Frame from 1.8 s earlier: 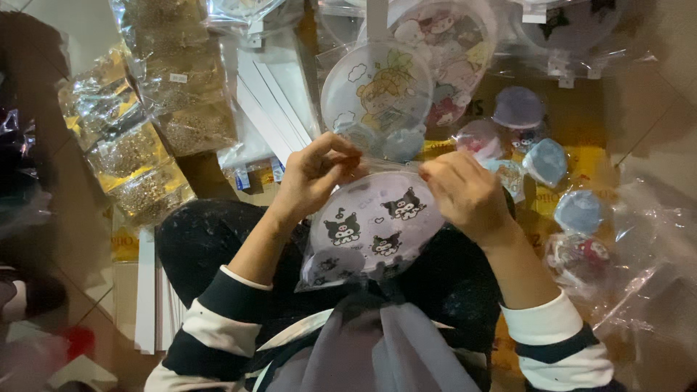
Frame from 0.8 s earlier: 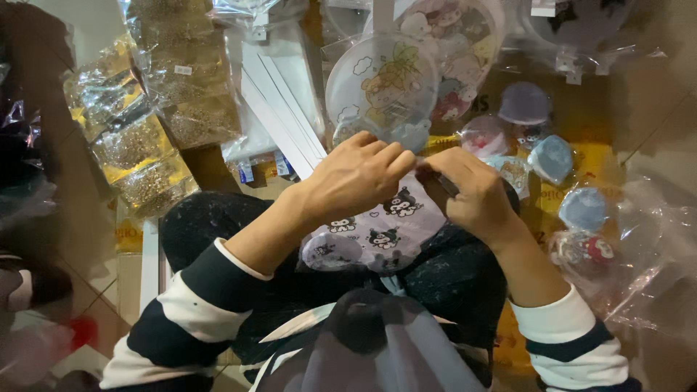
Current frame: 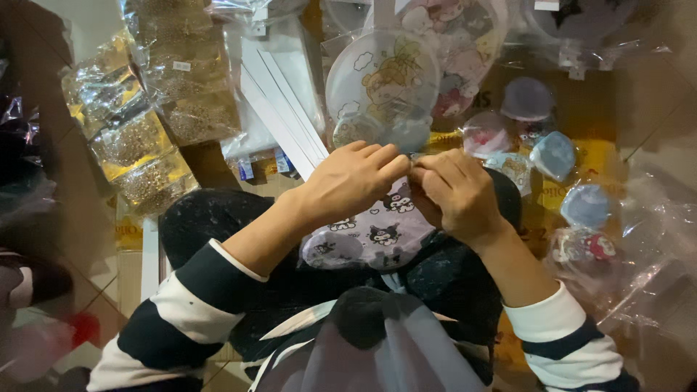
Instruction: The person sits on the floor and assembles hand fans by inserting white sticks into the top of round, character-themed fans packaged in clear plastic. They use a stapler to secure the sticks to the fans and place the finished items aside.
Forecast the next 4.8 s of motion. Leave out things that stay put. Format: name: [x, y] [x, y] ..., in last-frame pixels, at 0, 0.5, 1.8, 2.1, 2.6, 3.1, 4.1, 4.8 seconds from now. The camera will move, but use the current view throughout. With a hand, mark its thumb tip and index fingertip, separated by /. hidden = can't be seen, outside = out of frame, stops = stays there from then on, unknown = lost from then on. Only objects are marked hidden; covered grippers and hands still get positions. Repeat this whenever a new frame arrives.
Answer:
left hand: [391, 176]/[395, 171] [389, 179]/[392, 173] [330, 169]/[354, 153] [398, 173]/[402, 165] [398, 173]/[392, 173] [398, 181]/[391, 177] [387, 167]/[389, 168] [378, 164]/[383, 165]
right hand: [406, 178]/[417, 177] [415, 171]/[411, 171] [413, 175]/[412, 178] [406, 174]/[410, 179] [410, 177]/[414, 181] [402, 180]/[410, 185] [448, 183]/[449, 176] [434, 177]/[441, 164]

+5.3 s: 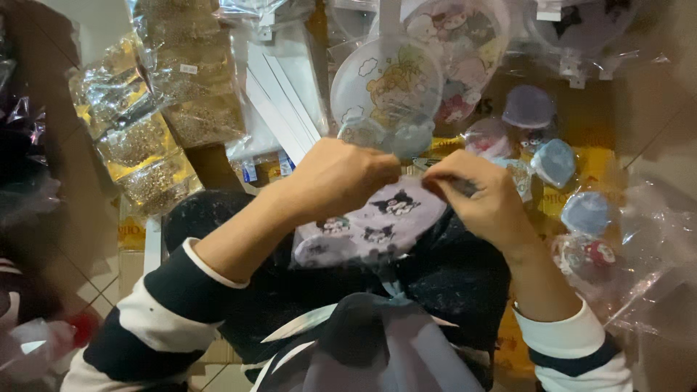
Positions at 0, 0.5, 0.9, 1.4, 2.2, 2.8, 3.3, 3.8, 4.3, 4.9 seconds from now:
lilac Kuromi fan in plastic bag: [370, 221] [394, 107] [388, 87] [388, 87] [385, 96] [380, 94] [377, 101] [387, 110] [404, 153] [405, 171]
white cardboard stick: [390, 17] [390, 17] outside outside outside outside outside outside hidden hidden
pink and silver stapler: [438, 163] [438, 163] [438, 163] [438, 163] [468, 143] [493, 126] [502, 112] [511, 117] [481, 109] [465, 124]
left hand: [384, 169]/[393, 171] [386, 39]/[385, 41] [379, 29]/[368, 11] [381, 26]/[376, 20] [368, 37]/[360, 30] [347, 45]/[338, 46] [345, 52]/[336, 51] [374, 63]/[360, 61] [409, 106]/[408, 111] [423, 122]/[422, 122]
right hand: [431, 176]/[422, 175] [424, 39]/[427, 36] [411, 27]/[412, 24] [413, 22]/[412, 21] [423, 182]/[428, 167] [478, 136]/[490, 129] [492, 119]/[502, 111] [487, 132]/[505, 108] [443, 136]/[469, 91] [435, 137]/[458, 112]

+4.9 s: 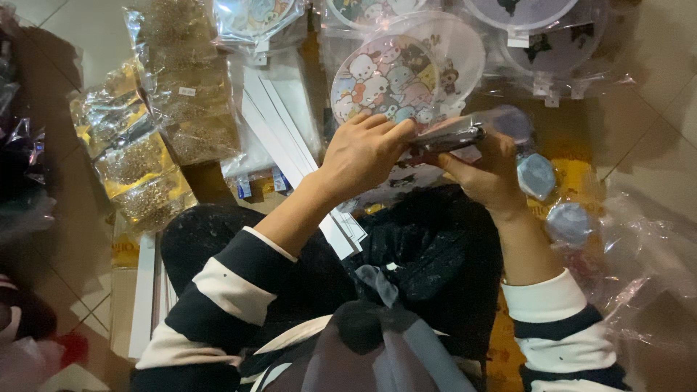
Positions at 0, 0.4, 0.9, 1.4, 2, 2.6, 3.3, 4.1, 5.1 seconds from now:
lilac Kuromi fan in plastic bag: [392, 185] [396, 185] [395, 183] [408, 173] [386, 157] [389, 153] [314, 153] [412, 148] [390, 120]
white cardboard stick: hidden hidden hidden hidden [400, 99] [391, 93] [179, 155] [352, 25] [367, 6]
pink and silver stapler: [444, 142] [447, 144] [445, 141] [436, 134] [519, 121] [427, 170] [422, 181] stops
Labubu fan in plastic bag: [446, 63] [446, 63] [446, 63] [446, 63] [446, 63] [446, 63] [451, 72] [452, 66] [466, 69]
left hand: [407, 140]/[406, 140] [408, 143]/[411, 138] [405, 143]/[406, 138] [418, 158]/[402, 138] [382, 134]/[369, 129] [374, 123]/[366, 119] [254, 139]/[259, 134] [380, 101]/[370, 99] [373, 66]/[369, 56]
right hand: [419, 154]/[439, 130] [420, 153]/[436, 135] [419, 153]/[434, 143] [415, 145]/[429, 130] [503, 117]/[519, 120] [421, 174]/[432, 166] [421, 136]/[425, 135] [440, 127]/[446, 121] [462, 119]/[464, 118]

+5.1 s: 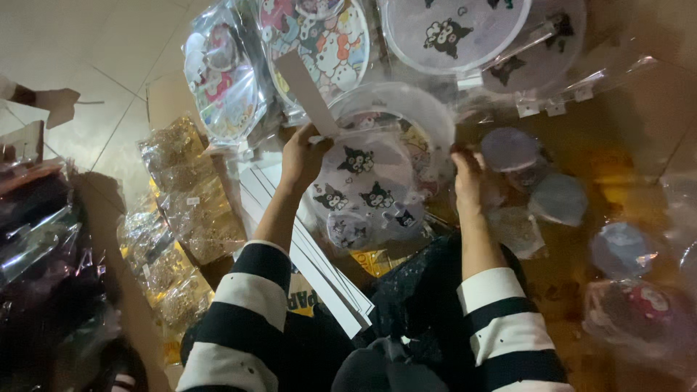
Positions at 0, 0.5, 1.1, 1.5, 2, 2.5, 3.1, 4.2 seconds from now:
lilac Kuromi fan in plastic bag: [362, 187] [356, 174] stops
white cardboard stick: [306, 93] [325, 86] stops
Labubu fan in plastic bag: [419, 122] [550, 104] [319, 287] [248, 372] outside outside outside outside
left hand: [332, 140]/[328, 130] [306, 150]/[285, 123] [282, 263]/[293, 239] [306, 285]/[308, 273] [294, 259]/[297, 241] [283, 268]/[296, 259] [288, 260]/[297, 249] [294, 272]/[304, 257]
right hand: [453, 152]/[456, 149] [580, 172]/[582, 165] [440, 265]/[437, 264] [421, 243]/[420, 226] [409, 227]/[409, 215] [414, 243]/[410, 239] [405, 250]/[399, 245] [371, 263]/[357, 266]

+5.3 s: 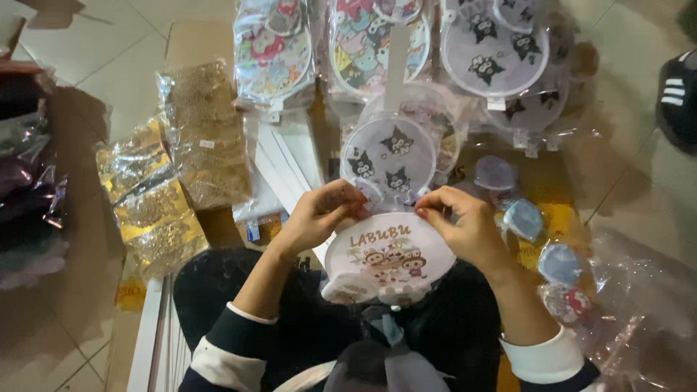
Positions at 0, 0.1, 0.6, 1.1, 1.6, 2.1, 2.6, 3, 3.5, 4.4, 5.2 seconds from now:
Labubu fan in plastic bag: [390, 255] [391, 251] [389, 259] [380, 258] [380, 256] [378, 253] [377, 253] [375, 259] [367, 262] stops
left hand: [357, 205]/[369, 198] [362, 200]/[371, 187] [406, 210]/[405, 205] [390, 211]/[388, 210] [389, 207]/[387, 204] [384, 202]/[382, 202] [379, 210]/[381, 207] [388, 219]/[384, 219] [365, 224]/[386, 226] [388, 226]/[380, 224] [384, 221]/[383, 224]
right hand: [420, 211]/[419, 207] [421, 212]/[420, 207] [414, 213]/[415, 210] [420, 221]/[407, 212] [418, 215]/[408, 207] [414, 209]/[406, 208] [410, 210]/[407, 218] [405, 215]/[402, 208] [408, 228]/[399, 226] [407, 234]/[401, 226] [403, 233]/[404, 227]

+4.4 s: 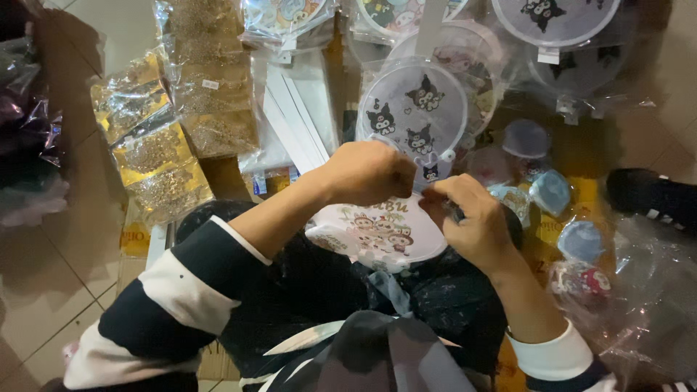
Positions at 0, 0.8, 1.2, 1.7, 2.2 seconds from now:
Labubu fan in plastic bag: [379, 229] [378, 226] [379, 225] [434, 201] [410, 181]
left hand: [410, 189]/[400, 186] [406, 182]/[404, 186] [403, 179]/[397, 176] [422, 183]/[440, 165] [410, 148]/[408, 143]
right hand: [430, 199]/[425, 189] [426, 197]/[428, 190] [424, 194]/[423, 188] [450, 162]/[455, 167] [453, 156]/[439, 150]

